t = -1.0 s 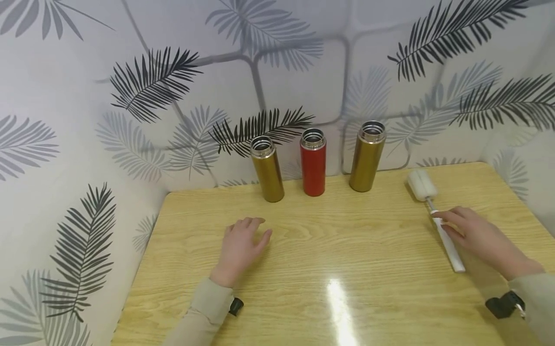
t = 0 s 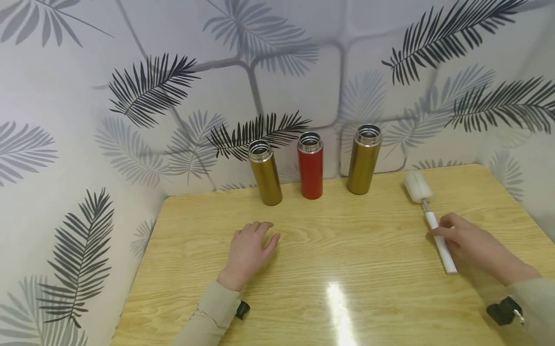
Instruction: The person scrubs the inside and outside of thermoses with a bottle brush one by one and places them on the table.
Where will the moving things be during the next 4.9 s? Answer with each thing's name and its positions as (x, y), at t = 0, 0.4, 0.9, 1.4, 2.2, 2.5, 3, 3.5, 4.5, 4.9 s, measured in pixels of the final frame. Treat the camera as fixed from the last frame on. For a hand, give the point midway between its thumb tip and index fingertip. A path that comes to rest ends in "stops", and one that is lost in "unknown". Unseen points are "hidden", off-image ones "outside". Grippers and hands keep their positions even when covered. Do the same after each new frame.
gold thermos: (266, 175) (266, 175) (266, 175) (266, 175) (266, 175) (266, 175) (266, 175) (265, 175) (268, 179) (283, 193)
white bottle brush with sponge head: (431, 219) (432, 216) (434, 211) (431, 206) (418, 199) (405, 199) (391, 198) (385, 201) stops
left hand: (278, 226) (277, 227) (276, 227) (276, 227) (272, 220) (269, 209) (262, 184) (266, 173) (270, 170) (283, 184)
right hand: (425, 233) (417, 224) (421, 217) (419, 205) (409, 196) (399, 196) (387, 192) (380, 189) (382, 187) (382, 185)

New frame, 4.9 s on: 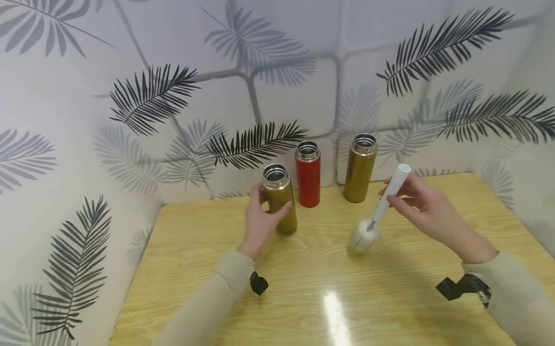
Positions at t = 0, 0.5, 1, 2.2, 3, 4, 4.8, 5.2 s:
gold thermos: (281, 200) (304, 219) (317, 226) (320, 229) stops
white bottle brush with sponge head: (382, 209) (385, 210) (391, 210) (423, 149) (384, 156) (352, 162) (346, 165) (346, 169)
left hand: (281, 191) (304, 207) (316, 216) (320, 219) stops
right hand: (378, 192) (384, 192) (389, 189) (442, 131) (400, 134) (356, 144) (349, 146) (348, 148)

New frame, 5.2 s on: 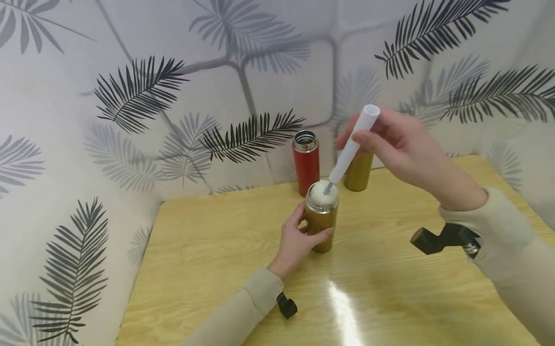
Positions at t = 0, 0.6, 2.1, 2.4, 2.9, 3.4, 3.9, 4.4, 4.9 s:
gold thermos: (322, 221) (319, 210) (313, 206) (319, 207) (317, 207) (316, 209) (322, 211) (316, 208) (322, 209)
white bottle brush with sponge head: (344, 161) (352, 176) (339, 187) (336, 195) (339, 191) (343, 190) (338, 196) (347, 186) (339, 195)
left hand: (324, 209) (319, 209) (310, 205) (317, 206) (315, 206) (314, 206) (319, 208) (313, 206) (317, 207)
right hand: (346, 138) (359, 155) (358, 168) (345, 183) (352, 174) (356, 172) (341, 188) (361, 167) (346, 186)

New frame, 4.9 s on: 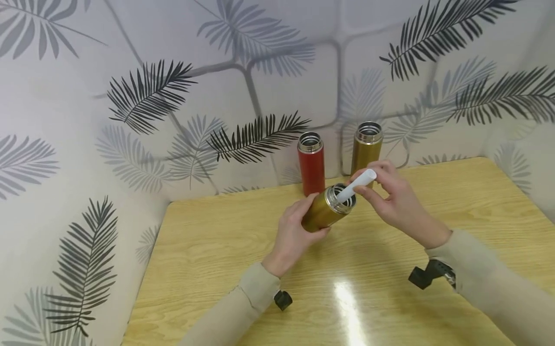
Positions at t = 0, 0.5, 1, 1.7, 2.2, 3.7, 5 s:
gold thermos: (327, 210) (323, 209) (324, 209) (319, 207) (319, 208) (315, 210) (305, 202)
white bottle brush with sponge head: (343, 195) (354, 188) (368, 179) (382, 171) (394, 166) (401, 151) (399, 171)
left hand: (322, 208) (319, 208) (318, 208) (314, 207) (312, 207) (308, 208) (302, 202)
right hand: (351, 186) (371, 168) (385, 160) (402, 151) (414, 144) (437, 133) (420, 151)

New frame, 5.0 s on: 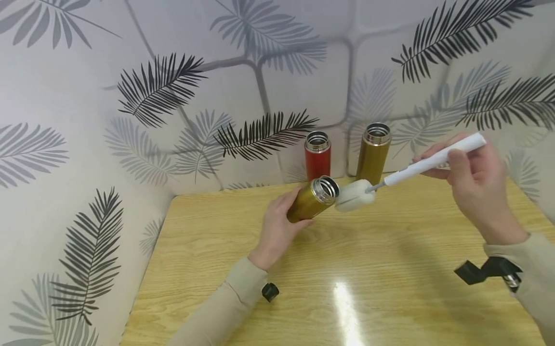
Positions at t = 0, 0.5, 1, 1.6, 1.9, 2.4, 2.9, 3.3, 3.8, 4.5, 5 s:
gold thermos: (310, 201) (311, 201) (311, 200) (319, 207) (325, 210) (321, 207) (311, 199) (307, 211) (311, 218) stops
white bottle brush with sponge head: (408, 173) (407, 176) (406, 174) (398, 159) (401, 156) (409, 157) (416, 166) (416, 163) (401, 161) (378, 172) (371, 184)
left hand: (307, 201) (307, 201) (308, 201) (313, 206) (317, 209) (315, 207) (309, 202) (307, 200) (307, 199) (304, 195) (303, 195)
right hand: (430, 153) (432, 152) (434, 148) (435, 138) (432, 137) (440, 139) (445, 144) (450, 142) (441, 152) (416, 183) (397, 191)

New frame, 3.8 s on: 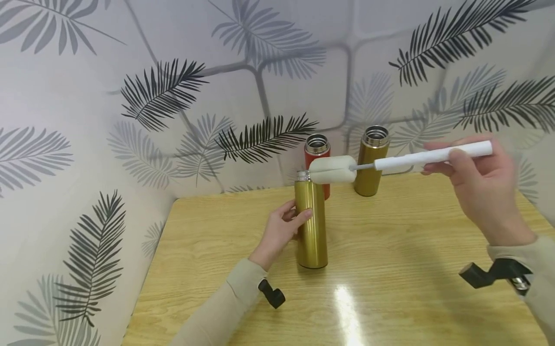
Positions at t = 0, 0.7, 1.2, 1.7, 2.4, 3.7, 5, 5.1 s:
gold thermos: (310, 220) (312, 217) (311, 217) (312, 217) (305, 206) (311, 222) (292, 198) (293, 200)
white bottle brush with sponge head: (399, 162) (377, 174) (370, 186) (369, 190) (366, 226) (373, 194) (368, 232) (368, 231)
left hand: (307, 201) (304, 197) (303, 197) (304, 197) (296, 190) (307, 206) (289, 190) (289, 190)
right hand: (437, 153) (414, 184) (395, 193) (386, 198) (381, 225) (389, 200) (382, 227) (382, 226)

